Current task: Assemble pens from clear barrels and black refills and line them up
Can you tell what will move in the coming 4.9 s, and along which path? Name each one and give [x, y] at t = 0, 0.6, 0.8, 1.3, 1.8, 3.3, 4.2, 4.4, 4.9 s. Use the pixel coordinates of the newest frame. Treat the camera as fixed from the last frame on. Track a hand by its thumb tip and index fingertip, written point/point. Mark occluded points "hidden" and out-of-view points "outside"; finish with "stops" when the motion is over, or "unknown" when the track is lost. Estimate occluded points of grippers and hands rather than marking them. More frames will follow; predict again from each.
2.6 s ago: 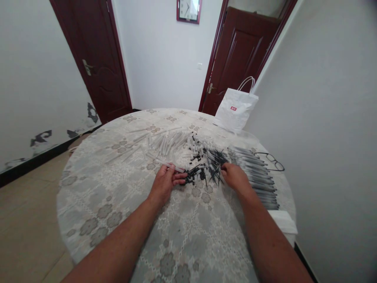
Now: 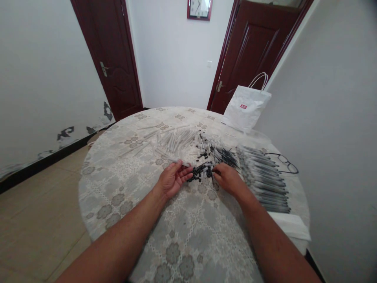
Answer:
clear pen barrel: [180, 164] [182, 165] [185, 166] stops
left hand: [182, 162]/[183, 164] [186, 164]/[184, 166] [188, 166]/[187, 166] [188, 166]/[188, 165] [188, 167]/[187, 165] [192, 169]/[190, 168] stops
right hand: [215, 174]/[213, 172] [208, 173]/[208, 173] [201, 172]/[201, 170] [200, 171]/[198, 168] [199, 172]/[199, 169] [200, 173]/[198, 173] stops

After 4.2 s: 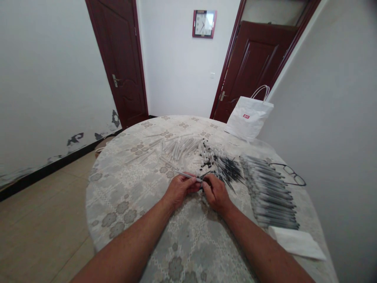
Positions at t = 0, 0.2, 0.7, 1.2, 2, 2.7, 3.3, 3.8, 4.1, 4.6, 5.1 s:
clear pen barrel: [190, 177] [190, 177] [191, 176] [192, 178] [200, 176] [214, 167] [218, 166] [211, 169] [205, 171] [200, 172] [197, 174]
left hand: [197, 179]/[196, 178] [197, 178]/[195, 177] [196, 178]/[195, 177] [197, 178]/[195, 177] [189, 173]/[189, 173] [191, 171]/[190, 169] [196, 174]/[196, 170] [190, 165]/[187, 162] [187, 166]/[184, 163] [188, 166]/[186, 164] [186, 166]/[187, 165]
right hand: [204, 183]/[203, 184] [205, 183]/[203, 184] [205, 184]/[202, 183] [204, 183]/[202, 185] [215, 177]/[213, 189] [226, 170]/[222, 169] [229, 170]/[224, 168] [225, 172]/[221, 171] [221, 175]/[217, 172] [213, 181]/[209, 175] [208, 182]/[204, 178]

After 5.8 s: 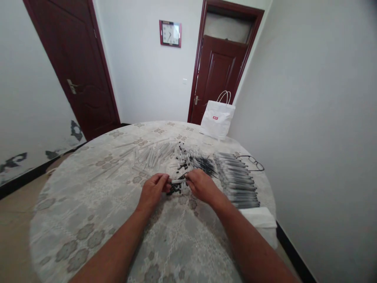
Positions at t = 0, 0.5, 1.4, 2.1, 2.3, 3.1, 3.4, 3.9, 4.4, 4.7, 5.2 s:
clear pen barrel: [178, 181] [232, 162] hidden hidden hidden hidden hidden hidden hidden hidden hidden
clear pen barrel: hidden hidden [197, 163] [191, 166] [174, 178] [163, 177] [162, 177] [164, 176] [171, 182] [162, 176] [157, 176]
black pen refill: hidden hidden hidden hidden hidden [204, 177] [197, 169] [183, 175] hidden hidden hidden
left hand: [169, 175]/[170, 179] [161, 174]/[164, 178] [160, 175]/[164, 179] [167, 176]/[170, 177] [171, 177]/[173, 178] [166, 174]/[165, 176] [166, 176]/[164, 176] [166, 175]/[164, 175] [178, 183]/[179, 182] [166, 175]/[166, 177] [159, 173]/[159, 175]
right hand: [188, 182]/[186, 181] [238, 164]/[237, 164] [199, 166]/[202, 164] [197, 166]/[194, 167] [179, 179]/[176, 181] [205, 180]/[207, 181] [196, 168]/[197, 169] [182, 176]/[183, 175] [187, 174]/[180, 172] [190, 171]/[188, 168] [192, 183]/[191, 183]

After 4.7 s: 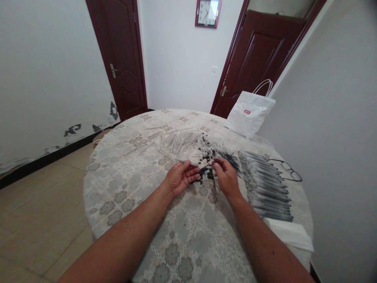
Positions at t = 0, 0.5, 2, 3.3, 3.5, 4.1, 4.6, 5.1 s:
clear pen barrel: [186, 163] [181, 162] [189, 164] [190, 165] [192, 167] stops
left hand: [190, 162]/[191, 164] [183, 159]/[184, 161] [192, 163]/[190, 164] [196, 166]/[193, 165] stops
right hand: [216, 163]/[213, 160] [213, 176]/[212, 175] [205, 168]/[205, 167] [205, 171]/[204, 168] [206, 171]/[204, 175] [207, 170]/[205, 180] [207, 170]/[205, 178] [206, 171]/[205, 182]

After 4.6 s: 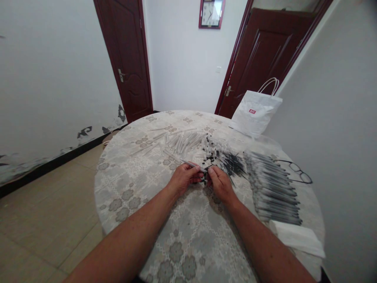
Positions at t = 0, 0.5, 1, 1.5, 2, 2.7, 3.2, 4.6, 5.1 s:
clear pen barrel: [196, 167] [196, 167] [198, 167] [229, 157] [228, 157] [219, 160] [208, 164] [199, 168] [230, 165]
left hand: [200, 167]/[199, 167] [201, 167]/[199, 167] [201, 166]/[200, 169] [196, 163]/[195, 163] [205, 165]/[204, 162] [199, 166]/[196, 160] [193, 166]/[192, 162] [189, 158]/[189, 159] [192, 162]/[193, 166]
right hand: [210, 170]/[209, 178] [210, 171]/[209, 182] [209, 171]/[207, 179] [239, 161]/[234, 158] [237, 162]/[232, 159] [231, 162]/[226, 160] [226, 164]/[221, 163] [207, 174]/[204, 177] [235, 171]/[233, 171]

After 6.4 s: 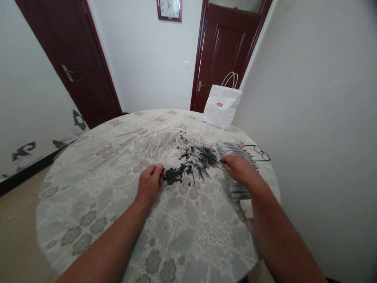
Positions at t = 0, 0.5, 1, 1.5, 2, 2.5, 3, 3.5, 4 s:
clear pen barrel: hidden hidden hidden [167, 161] [168, 160] [175, 164] [171, 165] stops
left hand: [162, 166]/[165, 171] [148, 163]/[154, 168] unknown
right hand: [224, 165]/[221, 163] [198, 165]/[197, 163] [200, 166]/[198, 164] [195, 166]/[193, 164] [195, 165]/[192, 161] [193, 164]/[192, 163] [188, 162]/[188, 162] [186, 162]/[185, 162] [183, 165]/[183, 164]

